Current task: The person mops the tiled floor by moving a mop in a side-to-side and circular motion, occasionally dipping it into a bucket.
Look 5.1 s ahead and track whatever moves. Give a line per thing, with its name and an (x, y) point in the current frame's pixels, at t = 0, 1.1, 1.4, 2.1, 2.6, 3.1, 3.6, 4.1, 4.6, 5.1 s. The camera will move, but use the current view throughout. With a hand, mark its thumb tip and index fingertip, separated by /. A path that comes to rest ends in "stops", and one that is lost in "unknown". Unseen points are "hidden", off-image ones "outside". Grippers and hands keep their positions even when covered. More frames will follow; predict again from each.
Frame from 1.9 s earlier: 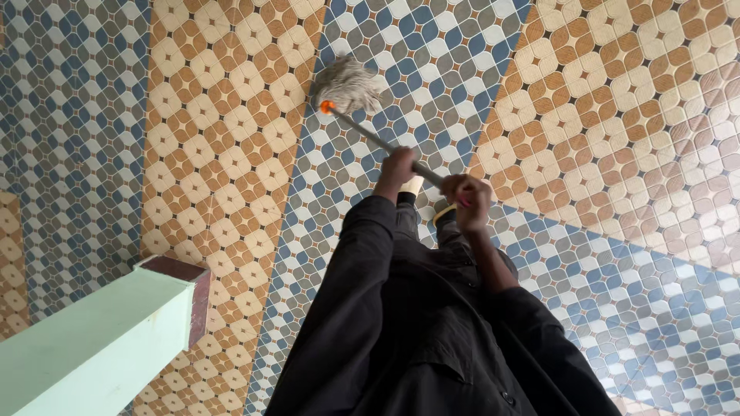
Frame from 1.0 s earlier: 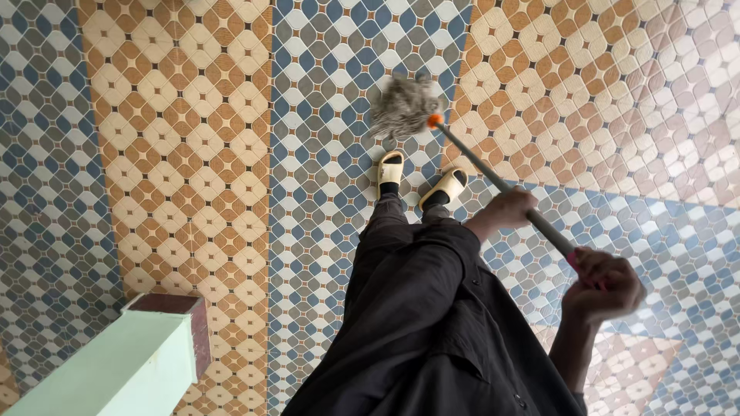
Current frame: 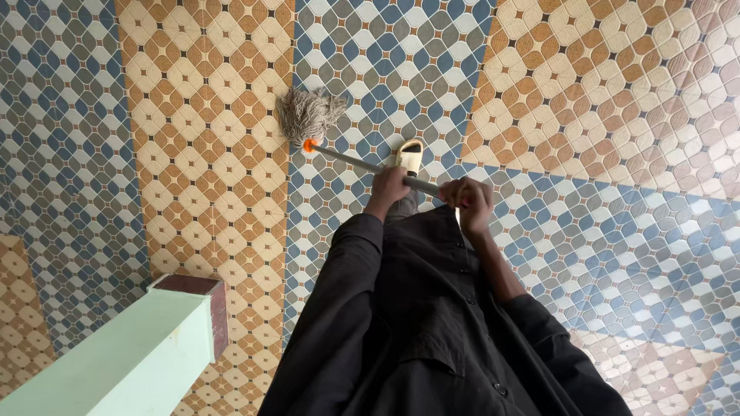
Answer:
string mop with grey handle: (360, 163) (535, 230) (467, 220) (532, 227) (602, 233) (577, 186) (625, 191) outside (713, 205) (656, 224)
left hand: (410, 178)/(404, 178) (560, 273)/(566, 266) (499, 254)/(501, 246) (554, 251)/(542, 250) (598, 279)/(604, 277) (586, 226)/(586, 220) (640, 235)/(633, 224) outside (697, 235)/(702, 229) (655, 233)/(650, 233)
right hand: (469, 183)/(463, 202) (667, 367)/(645, 367) (598, 320)/(584, 320) (660, 342)/(640, 346) (701, 385)/(691, 385) outside/(718, 300) outside outside outside outside

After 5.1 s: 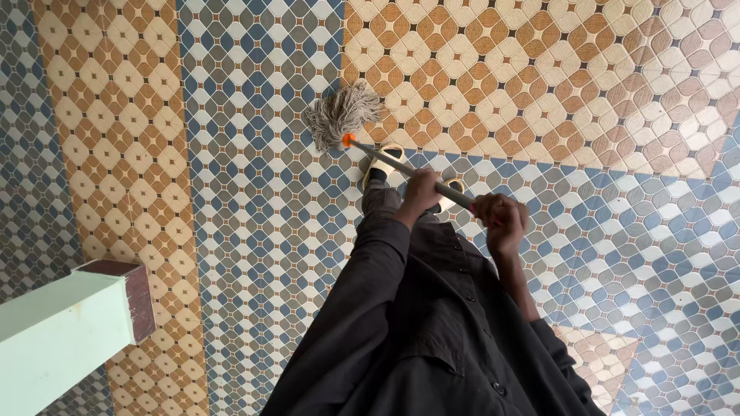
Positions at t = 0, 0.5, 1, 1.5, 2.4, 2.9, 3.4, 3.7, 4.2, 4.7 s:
string mop with grey handle: (391, 163) (502, 168) (410, 166) (387, 175) (418, 181) (443, 176) (613, 193) (598, 196) (514, 159) (501, 136)
left hand: (441, 185)/(437, 185) (544, 218)/(540, 213) (459, 202)/(461, 197) (446, 218)/(442, 210) (466, 227)/(472, 221) (492, 208)/(489, 207) (618, 250)/(620, 244) (615, 247)/(621, 243) (535, 199)/(532, 190) (531, 149)/(522, 152)
right hand: (502, 205)/(496, 222) (621, 284)/(602, 299) (532, 247)/(515, 254) (498, 255)/(486, 272) (529, 288)/(515, 291) (579, 253)/(565, 266) (716, 332)/(697, 344) outside/(720, 340) (658, 247)/(636, 255) (616, 193)/(604, 205)

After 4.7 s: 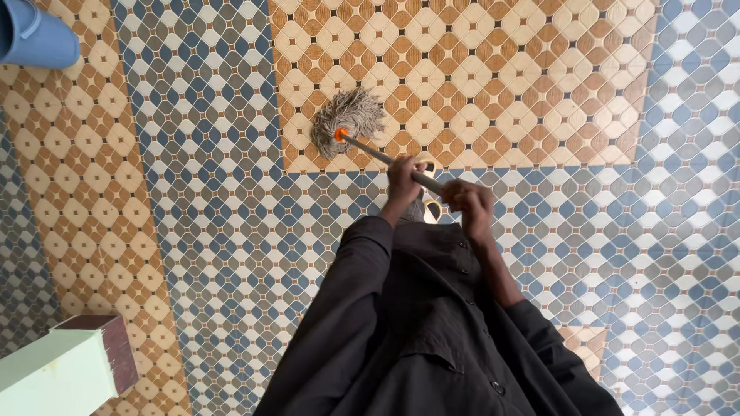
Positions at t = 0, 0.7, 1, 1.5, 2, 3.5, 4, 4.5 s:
string mop with grey handle: (379, 156) (499, 120) (470, 124) (421, 116) (483, 136) (589, 176) (713, 196) (641, 199)
left hand: (423, 162)/(417, 167) (541, 175)/(540, 175) (511, 176)/(513, 172) (465, 151)/(460, 152) (527, 166)/(520, 169) (619, 204)/(602, 205) (702, 250)/(706, 246) (642, 238)/(642, 236)
right hand: (462, 197)/(457, 208) (598, 204)/(584, 220) (593, 199)/(580, 212) (531, 148)/(523, 169) (627, 180)/(620, 201) outside outside outside

